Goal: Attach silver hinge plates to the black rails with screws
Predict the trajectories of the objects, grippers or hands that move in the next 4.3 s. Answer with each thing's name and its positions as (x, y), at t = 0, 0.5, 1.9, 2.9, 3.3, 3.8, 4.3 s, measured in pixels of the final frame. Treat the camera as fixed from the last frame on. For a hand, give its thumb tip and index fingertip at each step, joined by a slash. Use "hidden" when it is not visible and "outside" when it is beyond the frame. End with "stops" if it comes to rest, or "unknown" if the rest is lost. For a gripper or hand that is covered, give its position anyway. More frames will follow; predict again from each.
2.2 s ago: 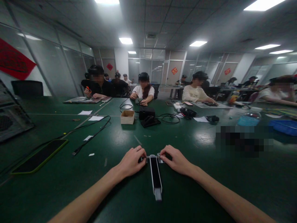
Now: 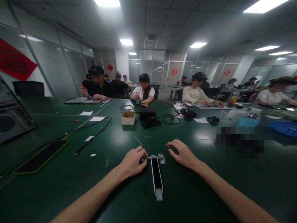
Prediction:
black rail with silver frame: (157, 177) (157, 177) (156, 178) (157, 177) (157, 178) (157, 177) (167, 173)
silver hinge plate: (142, 160) (143, 158) (146, 160) (145, 159) (145, 159) (145, 159) (150, 160)
left hand: (146, 160)/(146, 159) (146, 157)/(147, 156) (145, 161)/(147, 160) (147, 162)/(146, 159) (148, 162)/(146, 158) (148, 164)/(145, 159) (143, 149)/(141, 154)
right hand: (169, 150)/(166, 147) (168, 150)/(165, 150) (163, 160)/(161, 159) (164, 160)/(162, 159) (163, 159)/(162, 159) (164, 159)/(161, 156) (159, 170)/(158, 168)

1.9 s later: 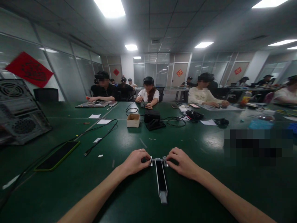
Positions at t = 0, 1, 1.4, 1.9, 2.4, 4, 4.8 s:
black rail with silver frame: (161, 180) (162, 180) (162, 180) (162, 179) (172, 175) hidden (214, 139)
silver hinge plate: (150, 162) (150, 161) (150, 161) (150, 161) (155, 162) hidden (203, 135)
left hand: (150, 162)/(151, 162) (152, 163)/(151, 161) (153, 164)/(150, 160) (153, 166)/(150, 161) (148, 151)/(146, 156) (148, 156)/(146, 160) (148, 157)/(147, 160)
right hand: (168, 162)/(166, 161) (168, 162)/(167, 162) (168, 162)/(166, 161) (168, 161)/(166, 158) (163, 172)/(163, 170) unknown

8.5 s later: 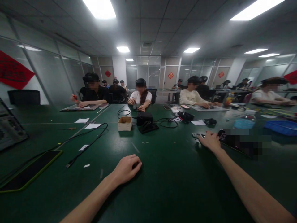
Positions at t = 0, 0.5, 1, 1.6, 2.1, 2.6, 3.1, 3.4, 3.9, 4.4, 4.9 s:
black rail with silver frame: (207, 139) (205, 139) (205, 139) (202, 136) (204, 136) (204, 138) (169, 145) (152, 167) (145, 186) stops
left hand: (140, 163)/(139, 167) (141, 165)/(140, 168) (140, 164)/(140, 168) (140, 165)/(139, 168) (141, 164)/(140, 168) (140, 165)/(140, 168) (141, 161)/(141, 157) (142, 162)/(141, 164) (142, 165)/(143, 166) stops
right hand: (199, 135)/(207, 132) (201, 139)/(205, 139) (202, 139)/(206, 138) (202, 136)/(203, 137) (208, 137)/(206, 140) (208, 138)/(206, 141) (171, 145)/(170, 141) (153, 170)/(150, 164) (162, 153)/(161, 150) (197, 134)/(203, 131) (197, 129)/(204, 131)

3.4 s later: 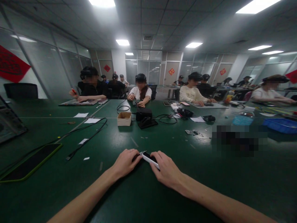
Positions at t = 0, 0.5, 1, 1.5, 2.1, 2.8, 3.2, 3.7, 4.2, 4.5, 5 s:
black rail with silver frame: (151, 161) (145, 178) stops
silver hinge plate: (195, 133) (195, 133) (195, 133) (194, 132) (187, 137) (177, 144) stops
silver hinge plate: (189, 132) (189, 132) (189, 132) (189, 132) (183, 133) (171, 144) stops
left hand: (142, 156)/(140, 158) (142, 159)/(143, 160) (141, 159)/(142, 161) (142, 158)/(143, 161) (142, 159)/(143, 161) (141, 160)/(142, 161) (141, 159)/(142, 161) (142, 159)/(142, 160) (143, 159)/(143, 160) (142, 157)/(143, 160) (144, 162)/(144, 164)
right hand: (152, 164)/(150, 158) (161, 148)/(160, 146) (196, 130)/(202, 128) (196, 126)/(203, 127) (182, 135)/(182, 129) (184, 135)/(186, 130) (193, 141)/(194, 142) (184, 146)/(182, 147) (186, 146)/(185, 147) (185, 143)/(186, 146) (161, 157)/(158, 156)

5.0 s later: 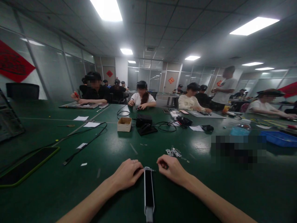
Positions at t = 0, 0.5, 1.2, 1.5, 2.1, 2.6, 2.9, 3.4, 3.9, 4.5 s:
right hand: (160, 165)/(157, 164) (157, 166)/(154, 169) (156, 172)/(152, 170) (155, 173)/(152, 169) (154, 172)/(152, 169) (187, 156)/(187, 157) (191, 161)/(190, 163) (174, 159)/(175, 160) (159, 170)/(157, 169) (158, 172)/(156, 170)

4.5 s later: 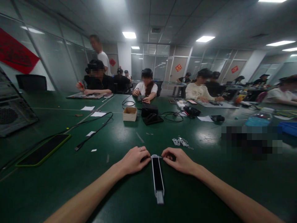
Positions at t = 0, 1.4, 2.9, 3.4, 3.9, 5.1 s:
right hand: (164, 159)/(162, 158) (161, 160)/(158, 157) (193, 148)/(193, 149) (185, 146)/(187, 147) (164, 160)/(164, 159) (160, 158)/(160, 159)

